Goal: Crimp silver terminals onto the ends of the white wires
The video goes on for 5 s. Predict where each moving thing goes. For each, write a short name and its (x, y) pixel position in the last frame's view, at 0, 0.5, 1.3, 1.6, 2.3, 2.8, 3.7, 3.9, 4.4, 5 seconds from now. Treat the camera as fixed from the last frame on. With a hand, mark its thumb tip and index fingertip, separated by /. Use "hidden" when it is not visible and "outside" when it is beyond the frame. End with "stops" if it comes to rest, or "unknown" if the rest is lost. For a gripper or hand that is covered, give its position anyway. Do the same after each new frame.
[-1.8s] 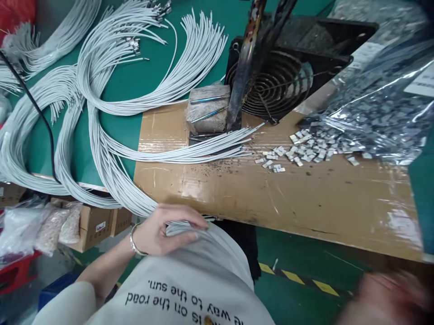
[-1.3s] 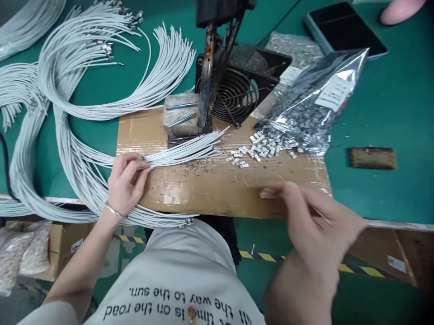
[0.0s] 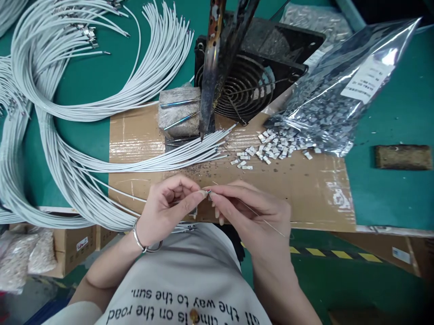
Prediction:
white wire: (136, 198) (135, 197) (134, 198) (137, 193) (134, 190) (138, 187) stops
thin solder wire: (261, 218) (260, 222) (272, 218) (264, 218) (256, 207) (256, 212) (275, 201) (273, 201) (269, 204) (249, 182)
small silver-white terminal: (208, 193) (208, 196) (213, 200) (214, 196) (207, 187) (210, 187) (226, 176) (220, 178) (213, 182) (216, 177)
left hand: (208, 193)/(201, 199) (208, 196)/(198, 203) (205, 199)/(200, 206) (207, 193)/(202, 210) (205, 185)/(201, 190) (207, 187)/(202, 189) (205, 180)/(200, 185) (203, 178)/(199, 185) (203, 184)/(201, 189) (202, 180)/(201, 184)
right hand: (211, 195)/(205, 191) (210, 198)/(207, 194) (210, 203)/(212, 202) (212, 195)/(213, 201) (209, 190)/(207, 185) (213, 184)/(208, 186) (229, 173)/(226, 172) (223, 174)/(222, 173) (215, 176)/(213, 176) (249, 173)/(225, 154)

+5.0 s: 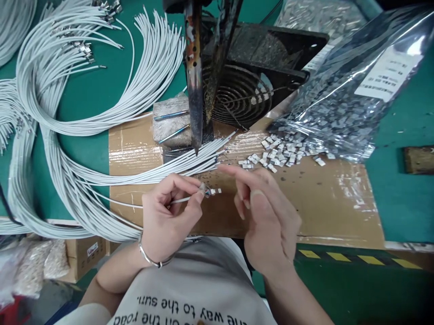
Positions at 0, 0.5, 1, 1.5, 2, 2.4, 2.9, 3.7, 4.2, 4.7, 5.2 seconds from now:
white wire: (133, 206) (128, 203) (126, 198) (126, 193) stops
thin solder wire: (250, 198) (237, 182) (252, 213) (254, 202) stops
small silver-white terminal: (215, 191) (204, 172) (199, 161) (200, 156) stops
left hand: (201, 195)/(199, 200) (193, 178)/(191, 183) (191, 168)/(188, 171) (192, 161)/(188, 163) (191, 160)/(187, 163) (191, 160)/(188, 164) (190, 160)/(188, 165) (192, 161)/(188, 164) (190, 161)/(188, 166) (193, 162)/(189, 167) (194, 163)/(190, 166)
right hand: (249, 189)/(223, 168) (242, 182)/(242, 193) (211, 182)/(218, 185) (214, 171)/(221, 179) (216, 169)/(221, 178) (216, 169)/(222, 178) (215, 169)/(221, 176) (212, 168)/(217, 174) (213, 169)/(218, 177) (211, 167)/(217, 173) (211, 172)/(217, 174)

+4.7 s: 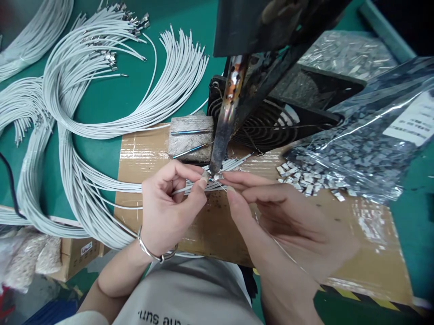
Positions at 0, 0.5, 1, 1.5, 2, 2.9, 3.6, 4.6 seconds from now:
white wire: (134, 208) (135, 207) (135, 207) (135, 207) (134, 207) (136, 210) (139, 228) (139, 228)
thin solder wire: (274, 239) (275, 238) (273, 240) (274, 240) (273, 240) (271, 242) hidden (359, 288)
small silver-white terminal: (216, 177) (217, 178) (216, 177) (217, 179) (217, 179) (216, 180) (227, 247) (227, 247)
left hand: (207, 182)/(203, 187) (208, 183)/(204, 187) (206, 183)/(203, 187) (207, 184)/(204, 188) (206, 184)/(202, 189) (202, 188)/(208, 194) (187, 217)/(195, 214) (177, 236)/(189, 238)

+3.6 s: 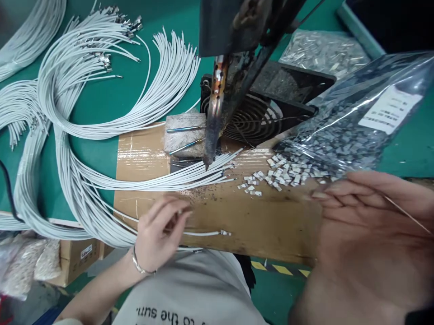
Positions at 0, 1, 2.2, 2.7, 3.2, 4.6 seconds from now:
white wire: hidden (147, 217) (142, 209) (142, 211) (143, 208) (142, 202)
thin solder wire: hidden (341, 264) (279, 252) (279, 254) (280, 254) (285, 240)
small silver-white terminal: hidden (227, 221) (213, 213) (212, 226) (214, 215) (218, 203)
left hand: (185, 211)/(193, 207) (176, 229)/(187, 230) (206, 213)/(202, 219) (210, 224)/(198, 233) (208, 211)/(200, 223) (212, 206)/(207, 208)

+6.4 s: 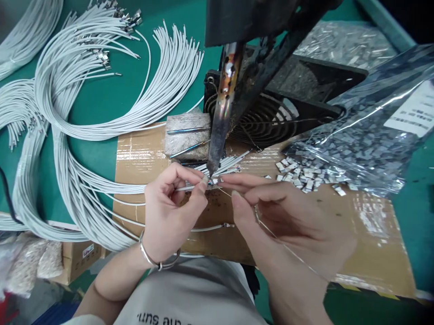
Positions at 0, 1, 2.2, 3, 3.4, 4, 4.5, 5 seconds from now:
left hand: (207, 185)/(203, 189) (203, 176)/(201, 181) (204, 177)/(200, 182) stops
right hand: (230, 196)/(237, 207) (231, 190)/(238, 202) (229, 189)/(235, 200) (230, 189)/(235, 198) (228, 189)/(232, 197) stops

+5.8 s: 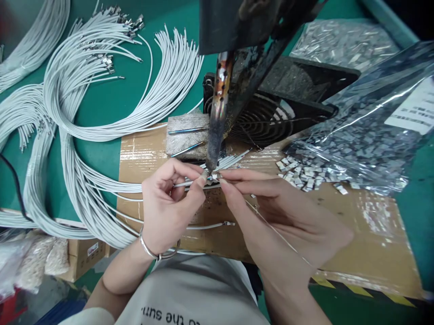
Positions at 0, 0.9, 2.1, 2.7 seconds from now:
white wire: (135, 200) (135, 200) (137, 220) (155, 223)
small silver-white terminal: (214, 176) (215, 176) (229, 233) (228, 225)
left hand: (203, 178)/(202, 184) (204, 178)/(202, 184) (195, 229)/(197, 230) (147, 191)/(148, 192)

